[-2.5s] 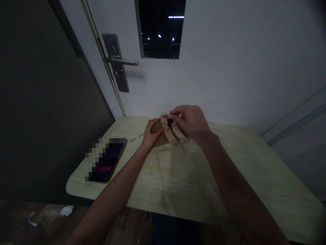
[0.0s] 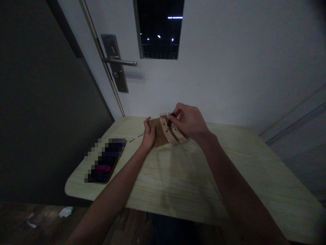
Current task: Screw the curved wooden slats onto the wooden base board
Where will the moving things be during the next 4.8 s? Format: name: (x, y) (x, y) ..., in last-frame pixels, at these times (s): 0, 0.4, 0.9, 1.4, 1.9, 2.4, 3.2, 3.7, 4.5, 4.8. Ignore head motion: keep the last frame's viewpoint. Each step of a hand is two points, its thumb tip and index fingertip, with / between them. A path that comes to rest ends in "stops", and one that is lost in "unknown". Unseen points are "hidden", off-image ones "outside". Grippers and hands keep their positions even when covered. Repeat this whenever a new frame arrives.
left hand: (155, 124)/(150, 117) (157, 124)/(161, 120) (165, 128)/(160, 120) stops
right hand: (169, 117)/(172, 116) (168, 117)/(169, 116) (167, 118)/(167, 116) (165, 119)/(167, 122) (167, 120)/(168, 119) (168, 119)/(168, 117) (166, 119)/(172, 117) (169, 117)/(163, 114) (172, 118)/(164, 115) (170, 118)/(166, 115)

